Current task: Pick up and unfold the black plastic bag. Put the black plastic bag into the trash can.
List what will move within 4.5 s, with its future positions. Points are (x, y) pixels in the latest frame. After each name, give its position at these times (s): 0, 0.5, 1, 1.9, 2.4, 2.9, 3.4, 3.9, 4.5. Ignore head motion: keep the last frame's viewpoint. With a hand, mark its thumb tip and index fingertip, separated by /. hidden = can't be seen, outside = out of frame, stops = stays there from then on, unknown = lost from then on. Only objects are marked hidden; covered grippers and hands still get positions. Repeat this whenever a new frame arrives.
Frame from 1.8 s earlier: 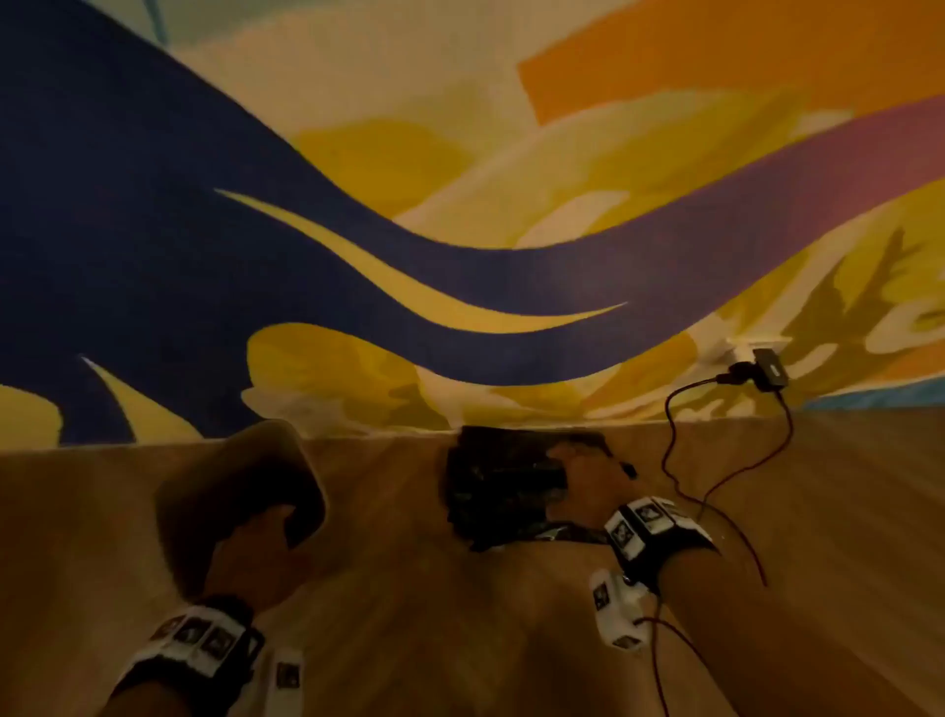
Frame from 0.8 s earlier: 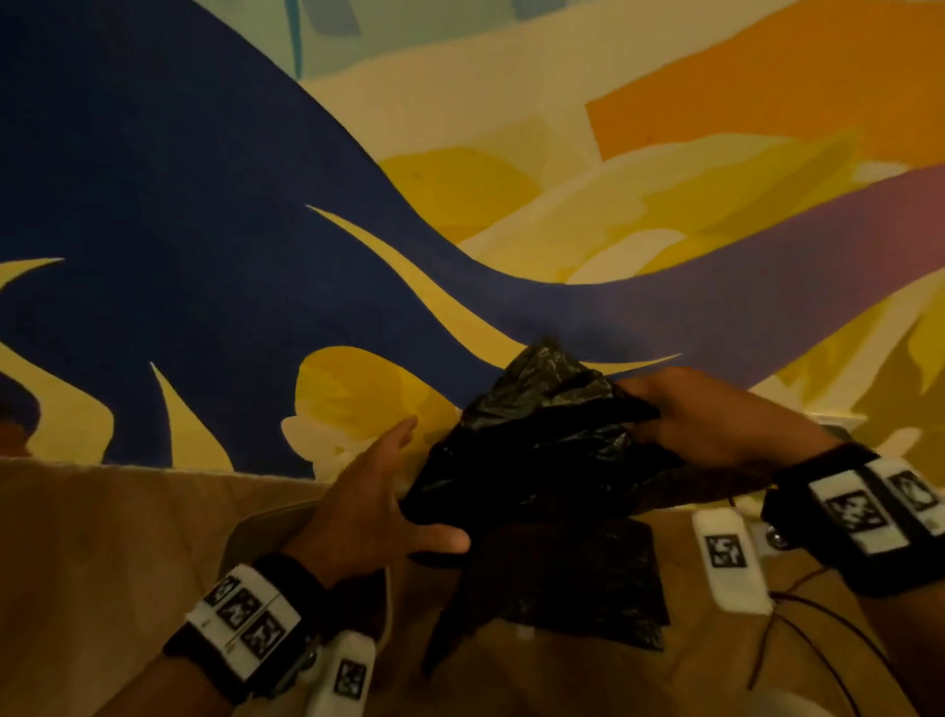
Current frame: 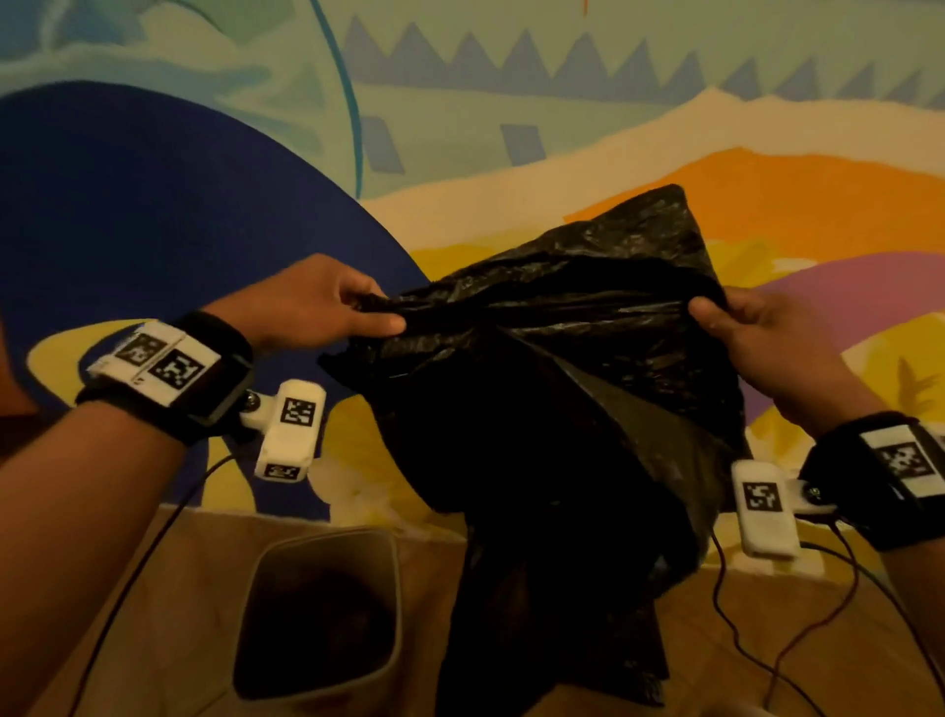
black plastic bag: (554, 414) (535, 467) (534, 454) (496, 460) (604, 369) (548, 441) (520, 382) (569, 365) (579, 382)
left hand: (403, 319)/(392, 326) (491, 281)/(486, 310) (504, 424)/(476, 349) (536, 280)/(519, 260) (431, 589)/(444, 505) (393, 278)/(447, 277) (527, 584)/(532, 478) (443, 536)/(466, 505) (436, 595)/(406, 591)
right hand: (697, 302)/(672, 302) (554, 380)/(631, 182) (613, 248)/(611, 253) (552, 255)/(544, 260) outside/(878, 71) (677, 417)/(588, 422) (530, 330)/(514, 325) (660, 350)/(628, 342) (595, 367)/(616, 393)

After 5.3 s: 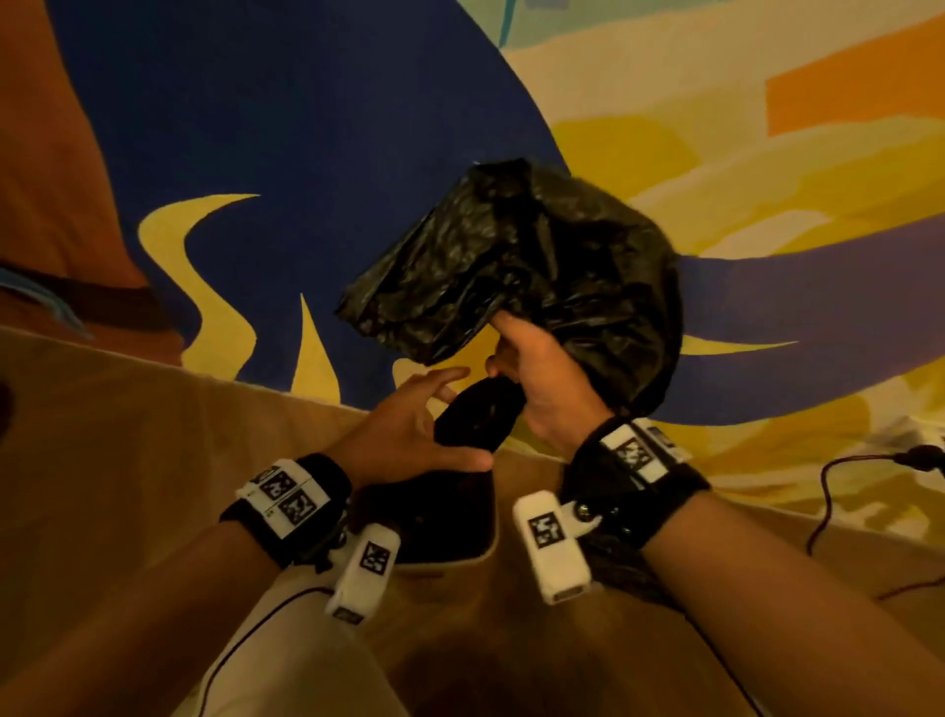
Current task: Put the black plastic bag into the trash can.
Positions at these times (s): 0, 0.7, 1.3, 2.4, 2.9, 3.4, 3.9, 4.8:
black plastic bag: (532, 281) (449, 418) (436, 454) (397, 490) (412, 489) (424, 500) (442, 513) (431, 505)
left hand: (481, 458)/(473, 378) (394, 388)/(422, 403) (395, 465)/(404, 462) (355, 503)/(365, 442) (383, 579)/(407, 461) (359, 556)/(371, 474) (364, 488)/(364, 491) (386, 442)/(391, 412)
right hand: (489, 316)/(476, 339) (413, 486)/(422, 449) (455, 477)/(482, 378) (486, 488)/(449, 447) (453, 541)/(428, 462) (486, 552)/(490, 501) (500, 564)/(524, 597) (486, 440)/(494, 420)

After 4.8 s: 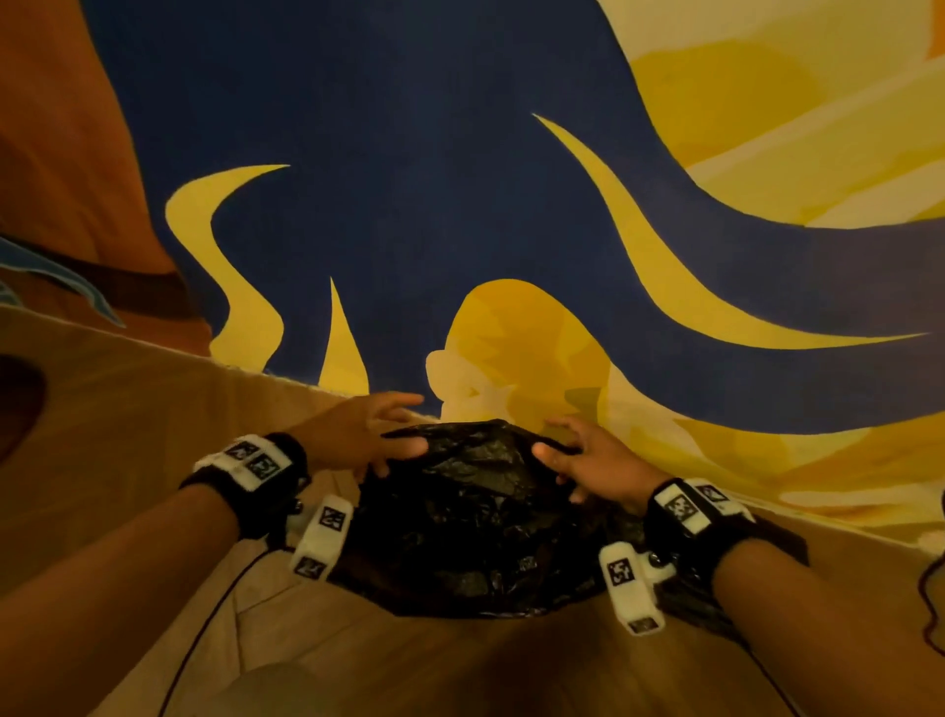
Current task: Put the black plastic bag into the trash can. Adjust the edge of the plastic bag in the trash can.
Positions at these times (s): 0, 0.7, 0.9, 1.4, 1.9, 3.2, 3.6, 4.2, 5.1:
black plastic bag: (472, 517) (449, 531) (455, 532) (458, 549) (458, 540) (453, 557) (460, 568) (478, 573) (464, 573)
left hand: (422, 442)/(426, 408) (371, 478)/(369, 496) (374, 424)/(380, 446) (373, 598)/(415, 509) (357, 604)/(386, 487) (467, 529)/(461, 524) (440, 581)/(460, 545) (427, 592)/(435, 562) (500, 552)/(497, 526)
right hand: (535, 443)/(542, 421) (514, 451)/(508, 452) (543, 441)/(531, 457) (549, 604)/(521, 491) (574, 524)/(545, 497) (507, 542)/(507, 526) (509, 547)/(499, 522) (516, 599)/(485, 489) (527, 621)/(502, 460)

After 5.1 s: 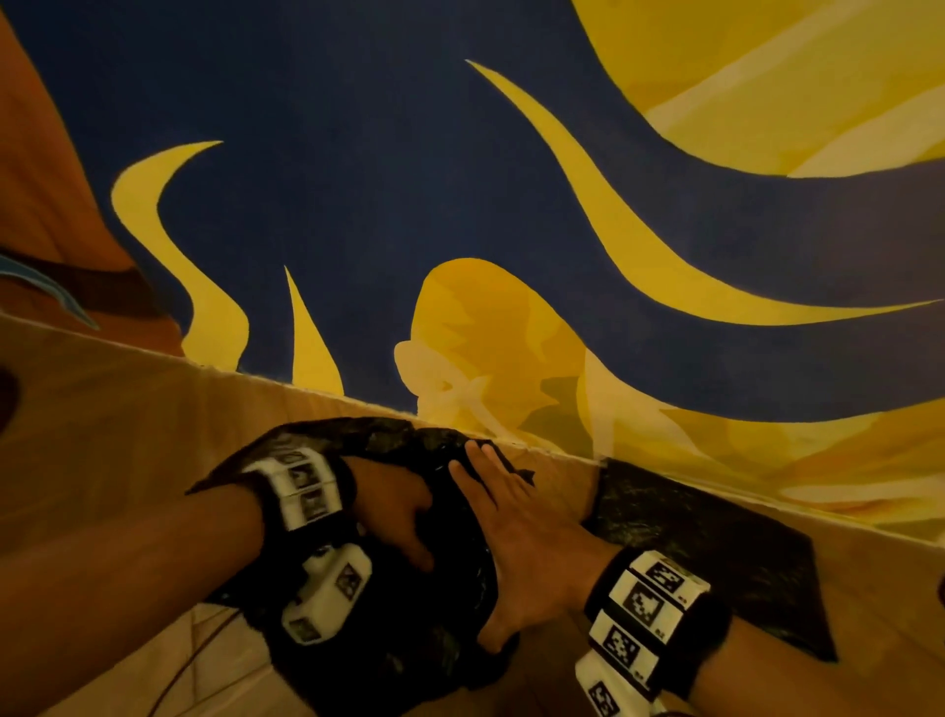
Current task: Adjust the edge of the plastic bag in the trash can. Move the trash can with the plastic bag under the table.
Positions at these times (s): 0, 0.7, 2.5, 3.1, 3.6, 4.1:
black plastic bag: (406, 584) (381, 570) (395, 556) (361, 564) (383, 563) (177, 432)
small beige trash can: (406, 591) (406, 591) (406, 591) (406, 591) (390, 575) (231, 477)
left hand: (446, 560)/(451, 529) (313, 443)/(333, 479) (292, 581)/(300, 573) (229, 554)/(233, 458) (299, 583)/(331, 541) outside
right hand: (473, 639)/(450, 456) (458, 643)/(480, 448) (501, 577)/(506, 546) (509, 500)/(515, 466) (458, 517)/(445, 493) (345, 362)/(310, 362)

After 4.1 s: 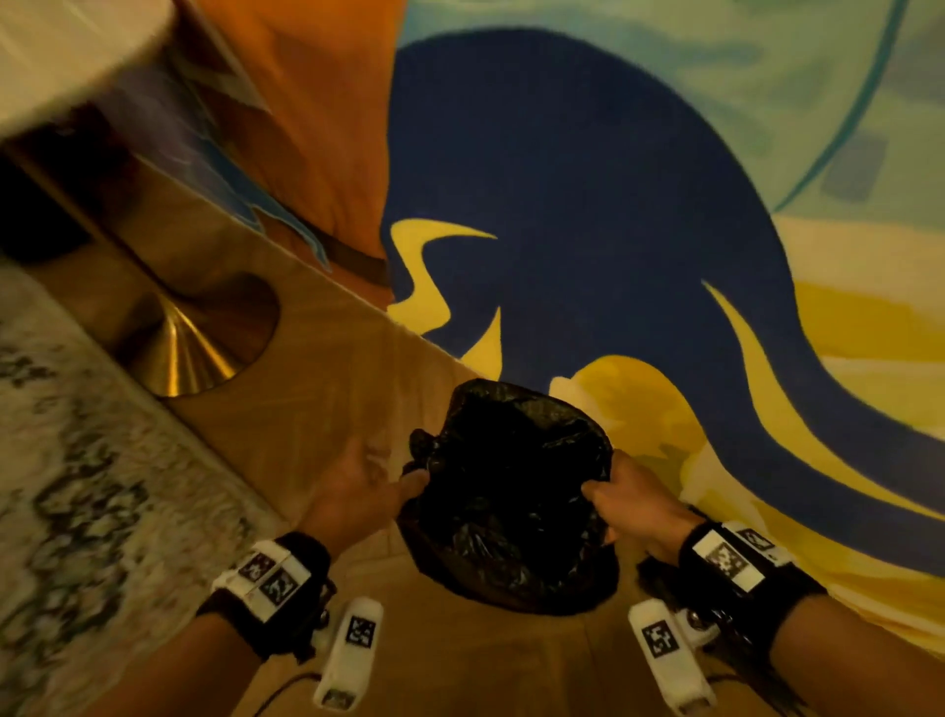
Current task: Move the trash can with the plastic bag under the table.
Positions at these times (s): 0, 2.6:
black plastic bag: (509, 495) (296, 293)
small beige trash can: (509, 506) (298, 298)
left hand: (435, 474)/(398, 451) (271, 310)/(268, 321)
right hand: (587, 485)/(568, 475) (340, 288)/(342, 292)

